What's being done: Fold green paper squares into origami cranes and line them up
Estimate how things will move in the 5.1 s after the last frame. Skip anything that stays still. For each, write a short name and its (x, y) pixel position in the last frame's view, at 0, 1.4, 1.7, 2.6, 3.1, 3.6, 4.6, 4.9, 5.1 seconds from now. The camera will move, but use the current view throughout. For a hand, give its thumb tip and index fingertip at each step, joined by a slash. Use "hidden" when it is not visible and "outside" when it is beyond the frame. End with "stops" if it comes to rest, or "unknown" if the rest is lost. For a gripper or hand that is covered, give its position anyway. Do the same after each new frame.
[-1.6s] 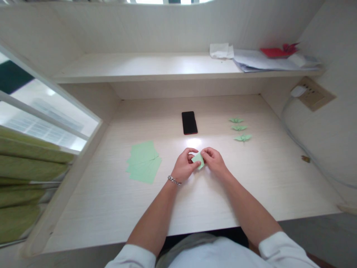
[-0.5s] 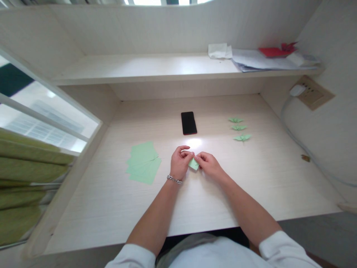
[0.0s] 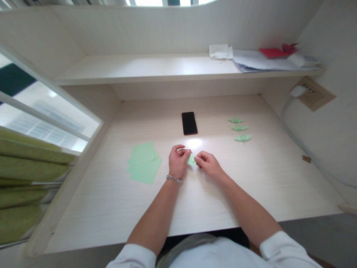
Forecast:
partly folded green origami paper: (192, 160) (197, 160) (197, 159) (197, 162) stops
left hand: (191, 151)/(184, 148) (201, 160)/(199, 159) (200, 160)/(198, 157) (198, 162)/(197, 163) (201, 164)/(199, 164) (199, 163)/(200, 162) (198, 158)/(197, 153) stops
right hand: (195, 158)/(197, 163) (201, 158)/(203, 157) (202, 158)/(202, 156) (204, 158)/(203, 156) (200, 160)/(200, 160) stops

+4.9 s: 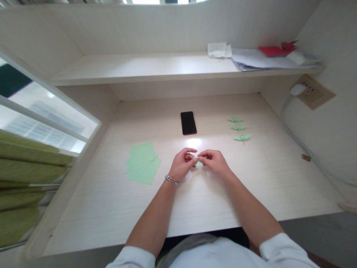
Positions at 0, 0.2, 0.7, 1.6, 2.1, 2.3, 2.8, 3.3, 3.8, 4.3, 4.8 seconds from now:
left hand: (199, 160)/(196, 152) (200, 159)/(197, 153) (198, 157)/(197, 160) (197, 157)/(197, 158) (196, 156)/(196, 157) (196, 157)/(196, 158) (198, 158)/(198, 160) (196, 156)/(195, 159) (195, 156)/(194, 159) (196, 155)/(195, 158) (197, 159)/(197, 161)
right hand: (199, 158)/(198, 157) (199, 159)/(199, 159) (199, 158)/(199, 160) (199, 157)/(200, 158) (202, 154)/(202, 158) (200, 156)/(200, 159) (200, 158)/(200, 160) (201, 156)/(200, 159) (200, 158)/(201, 161) (203, 154)/(203, 157) (205, 152)/(205, 155)

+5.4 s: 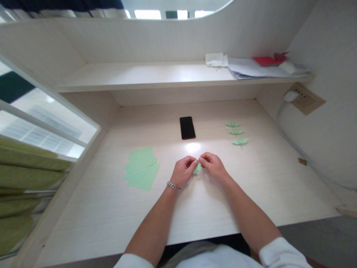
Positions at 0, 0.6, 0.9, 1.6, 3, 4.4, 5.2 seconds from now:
partly folded green origami paper: (198, 167) (198, 162) (198, 160) (196, 156) stops
left hand: (197, 162)/(197, 165) (195, 161)/(195, 164) (194, 160)/(195, 163) (195, 159)/(194, 161) (193, 156)/(194, 158) (193, 155)/(194, 154) (190, 156)/(193, 154)
right hand: (199, 159)/(200, 162) (202, 154)/(202, 157) (201, 153)/(201, 156) (198, 159)/(200, 163) (201, 154)/(199, 157) (200, 157)/(198, 149) (200, 157)/(199, 157)

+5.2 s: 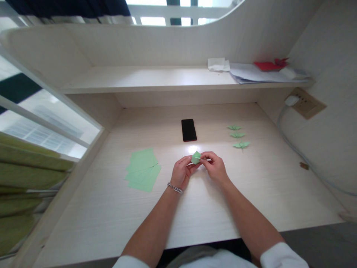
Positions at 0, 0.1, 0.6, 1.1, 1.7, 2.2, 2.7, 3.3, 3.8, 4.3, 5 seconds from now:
left hand: (192, 158)/(195, 157) (191, 158)/(194, 157) (194, 158)/(195, 155) (197, 164)/(196, 155) (194, 164)/(192, 154) (196, 165)/(196, 156) (194, 163)/(196, 160) (192, 163)/(194, 160) (192, 161)/(193, 156) (190, 164)/(193, 155) (193, 162)/(193, 153)
right hand: (201, 160)/(201, 159) (201, 162)/(199, 161) (200, 164)/(198, 163) (200, 163)/(196, 160) (195, 169)/(193, 156) (199, 165)/(195, 156) (199, 165)/(194, 156) (198, 166)/(194, 157) (198, 166)/(192, 157) (198, 167)/(193, 158) (199, 163)/(197, 157)

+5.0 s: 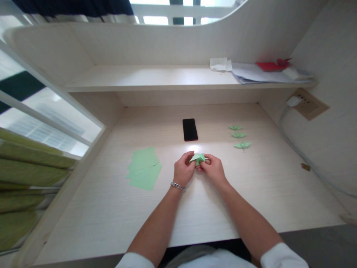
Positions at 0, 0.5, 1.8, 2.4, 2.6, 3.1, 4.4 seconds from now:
left hand: (194, 161)/(194, 152) (192, 164)/(196, 157) (197, 162)/(196, 159) (196, 165)/(199, 156) (197, 164)/(198, 155) (200, 164)/(198, 155) (198, 166)/(198, 159)

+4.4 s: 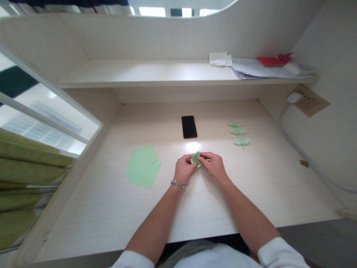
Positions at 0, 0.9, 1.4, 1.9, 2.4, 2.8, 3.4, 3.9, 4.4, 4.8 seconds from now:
right hand: (199, 158)/(197, 154) (200, 157)/(199, 155) (202, 156)/(200, 155) (205, 153)/(203, 153) (203, 155)/(201, 155) (200, 158)/(199, 156) stops

